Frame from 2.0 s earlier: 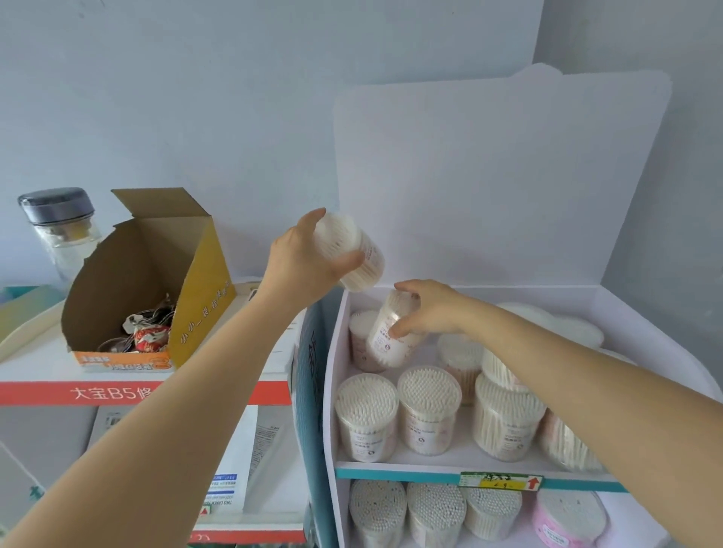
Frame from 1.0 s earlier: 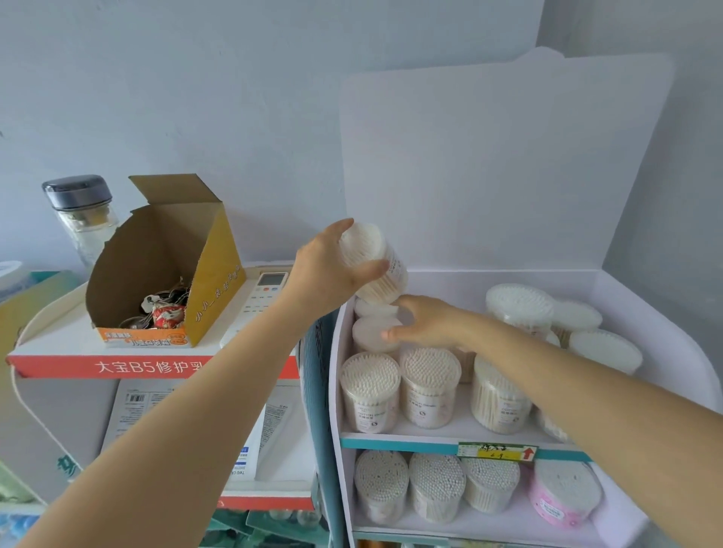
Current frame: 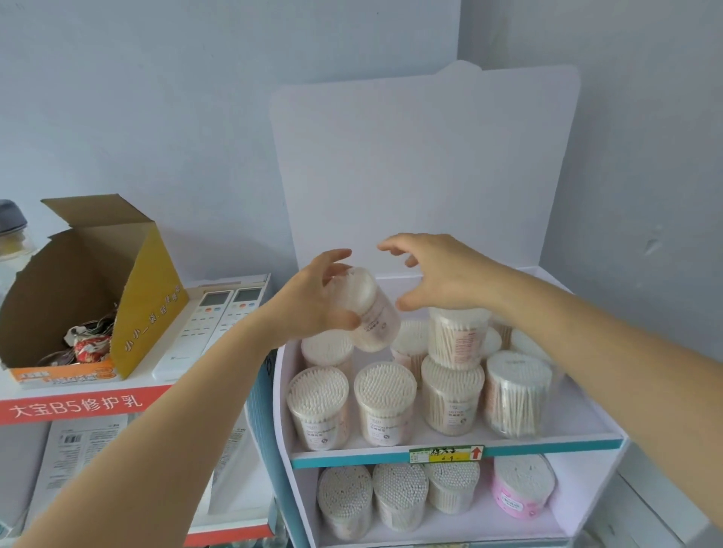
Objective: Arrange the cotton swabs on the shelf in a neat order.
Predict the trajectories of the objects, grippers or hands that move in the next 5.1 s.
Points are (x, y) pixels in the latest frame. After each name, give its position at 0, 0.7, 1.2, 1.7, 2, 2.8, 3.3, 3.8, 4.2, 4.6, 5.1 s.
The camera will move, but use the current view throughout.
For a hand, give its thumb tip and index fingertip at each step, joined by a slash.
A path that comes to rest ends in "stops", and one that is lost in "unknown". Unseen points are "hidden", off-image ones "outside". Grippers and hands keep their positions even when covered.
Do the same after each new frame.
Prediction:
clear tub of cotton swabs: (364, 308) (360, 307) (365, 320) (407, 249) (436, 246) (445, 242) (430, 254) (391, 286) (370, 302) (365, 311) (376, 316)
clear tub of cotton swabs: (410, 345) (410, 345) (410, 345) (410, 345) (417, 340) (388, 326) (380, 339) (381, 345) stops
left hand: (364, 323)/(353, 253) (323, 320)/(327, 280) (353, 376)/(344, 343) (407, 340)/(408, 302) (420, 361)/(424, 315) (395, 301)/(382, 292) (396, 344)/(389, 311) (364, 350)/(345, 317) (353, 385)/(348, 330) (354, 383)/(357, 334) (355, 386)/(359, 337)
right hand: (394, 304)/(373, 242) (344, 322)/(351, 262) (349, 321)/(371, 282) (394, 254)/(418, 207) (421, 256)/(443, 203) (430, 245)/(455, 198) (415, 256)/(438, 213) (375, 293)/(392, 252) (357, 310)/(371, 277) (353, 321)/(367, 297) (430, 337)/(415, 286)

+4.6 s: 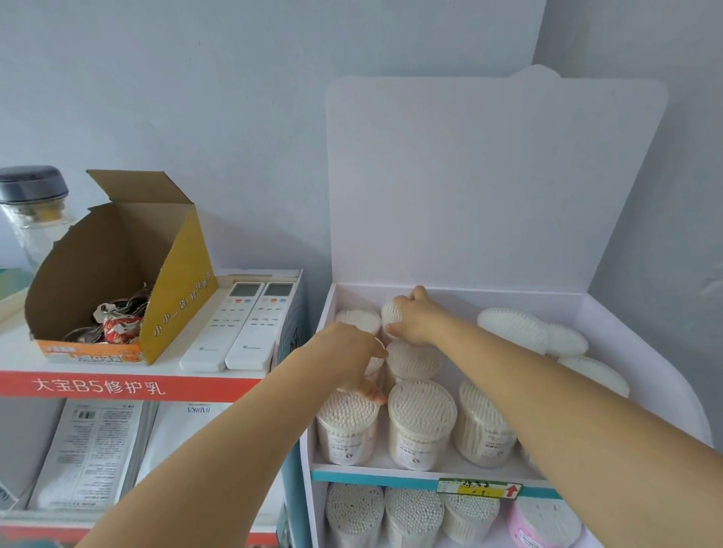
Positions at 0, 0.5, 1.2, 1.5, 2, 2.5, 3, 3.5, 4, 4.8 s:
clear tub of cotton swabs: (398, 320) (422, 330) stops
clear tub of cotton swabs: (512, 337) (518, 356) (549, 327) (558, 350) (561, 345) (570, 351) (542, 316) (501, 306) (502, 321) (531, 328)
clear tub of cotton swabs: (486, 427) (486, 427) (490, 425) (498, 414) (486, 426) stops
clear tub of cotton swabs: (558, 434) (558, 434) (558, 434) (558, 434) (558, 434) (554, 428) (599, 396) (587, 396) (553, 430) (556, 435)
left hand: (385, 397)/(390, 344) (386, 401)/(391, 348) (497, 443)/(498, 370) (499, 406)/(494, 356) (494, 440)/(484, 365) (577, 339)/(552, 275) (544, 302)/(500, 268) (503, 292)/(463, 258) (504, 309)/(464, 269) (531, 315)/(489, 272)
right hand: (385, 329)/(399, 305) (478, 359)/(459, 301) (528, 286)/(540, 311) (515, 313)/(555, 322) (546, 332)/(572, 297) (536, 427)/(583, 365) (621, 359)/(586, 373) (625, 412)/(584, 330) (576, 440)/(516, 371) (527, 416)/(541, 364)

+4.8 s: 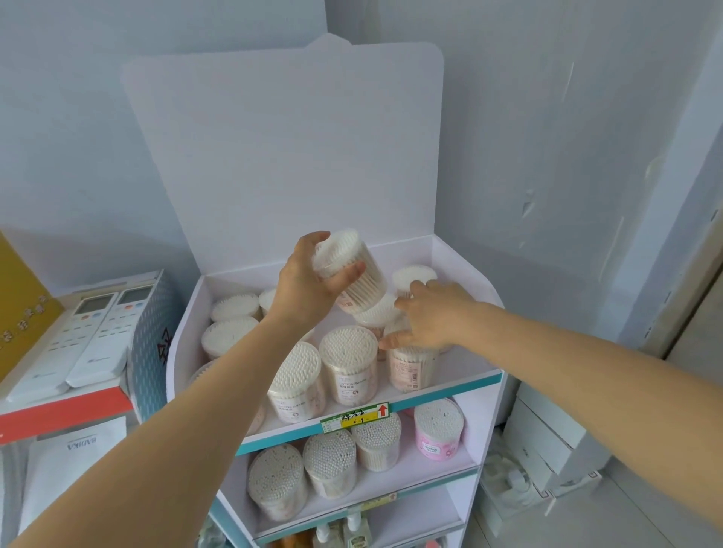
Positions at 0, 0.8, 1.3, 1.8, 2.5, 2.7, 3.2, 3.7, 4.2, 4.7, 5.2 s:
clear tub of cotton swabs: (349, 271) (350, 275) (351, 272) (357, 266) (357, 270) (365, 280) (392, 270) (399, 256) (395, 278) (391, 264) (429, 238)
clear tub of cotton swabs: (436, 307) (436, 307) (436, 307) (436, 307) (453, 327) (461, 336) stops
left hand: (360, 261)/(327, 231) (360, 263)/(327, 235) (359, 260)/(328, 233) (368, 255)/(333, 226) (365, 259)/(333, 229) (372, 267)/(337, 231) (403, 247)/(345, 240) (418, 291)/(395, 256) (375, 286)/(381, 258) (393, 298)/(364, 239) (400, 315)/(395, 288)
right hand: (378, 346)/(395, 301) (398, 367)/(380, 306) (388, 349)/(385, 291) (396, 331)/(402, 289) (442, 327)/(426, 286) (473, 334)/(424, 296) (376, 296)/(374, 215) (416, 270)/(392, 214) (393, 270)/(375, 267) (397, 275)/(385, 228) (426, 255)/(439, 197)

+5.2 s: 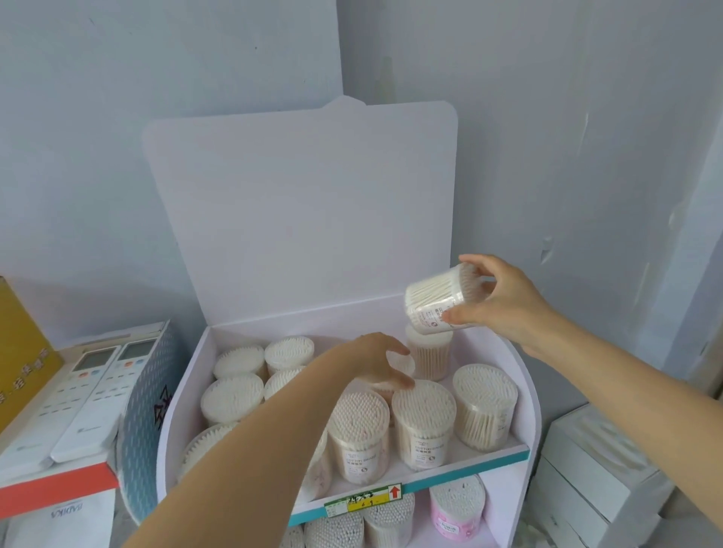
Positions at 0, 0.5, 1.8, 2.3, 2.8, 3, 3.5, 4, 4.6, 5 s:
clear tub of cotton swabs: (445, 298) (450, 296) (430, 326) (436, 325) (425, 332) (425, 329) (395, 358) (388, 364) (400, 363) (400, 363)
clear tub of cotton swabs: (394, 365) (381, 356) (349, 377) (359, 359) (352, 365) (345, 371) (346, 372) (350, 368) (334, 360) (334, 360)
clear tub of cotton swabs: (429, 350) (429, 350) (429, 350) (429, 350) (429, 350) (429, 350) (429, 350) (429, 350) (436, 349) (445, 354)
left hand: (414, 380)/(408, 346) (392, 320)/(383, 330) (315, 391)/(375, 359) (362, 334)/(343, 316) (373, 361)/(348, 334) (368, 354)/(324, 342) (346, 342)/(344, 329) (357, 347)/(363, 330) (402, 370)/(407, 352) (399, 369)/(402, 354)
right hand: (442, 317)/(455, 254) (450, 313)/(463, 252) (426, 340)/(429, 281) (432, 338)/(439, 281) (419, 345)/(423, 285) (417, 343)/(423, 285) (389, 378)/(371, 323) (366, 382)/(384, 347) (427, 358)/(405, 324) (438, 367)/(412, 325)

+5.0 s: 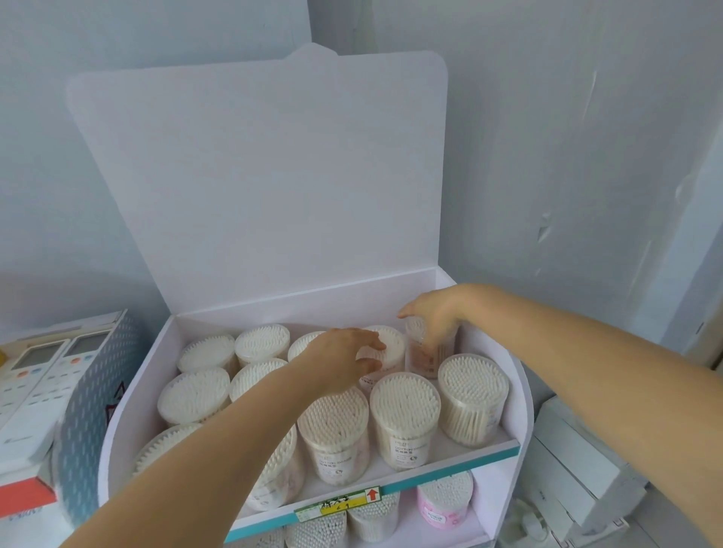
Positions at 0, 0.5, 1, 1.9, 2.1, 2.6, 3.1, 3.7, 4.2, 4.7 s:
clear tub of cotton swabs: (316, 533) (316, 533) (316, 533) (316, 533) (316, 533) (316, 533) (316, 533) (309, 539) (317, 547) (312, 546)
left hand: (381, 359)/(385, 342) (380, 360)/(384, 344) (379, 360)/(383, 343) (384, 357)/(384, 342) (390, 367)/(390, 347) (338, 394)/(336, 375) outside outside outside/(264, 515) outside/(268, 517)
right hand: (424, 355)/(397, 309) (409, 348)/(410, 300) (417, 351)/(414, 316) (414, 352)/(414, 324) (406, 354)/(407, 309) (395, 378)/(377, 362) outside outside/(318, 487) outside/(289, 503) outside/(296, 485)

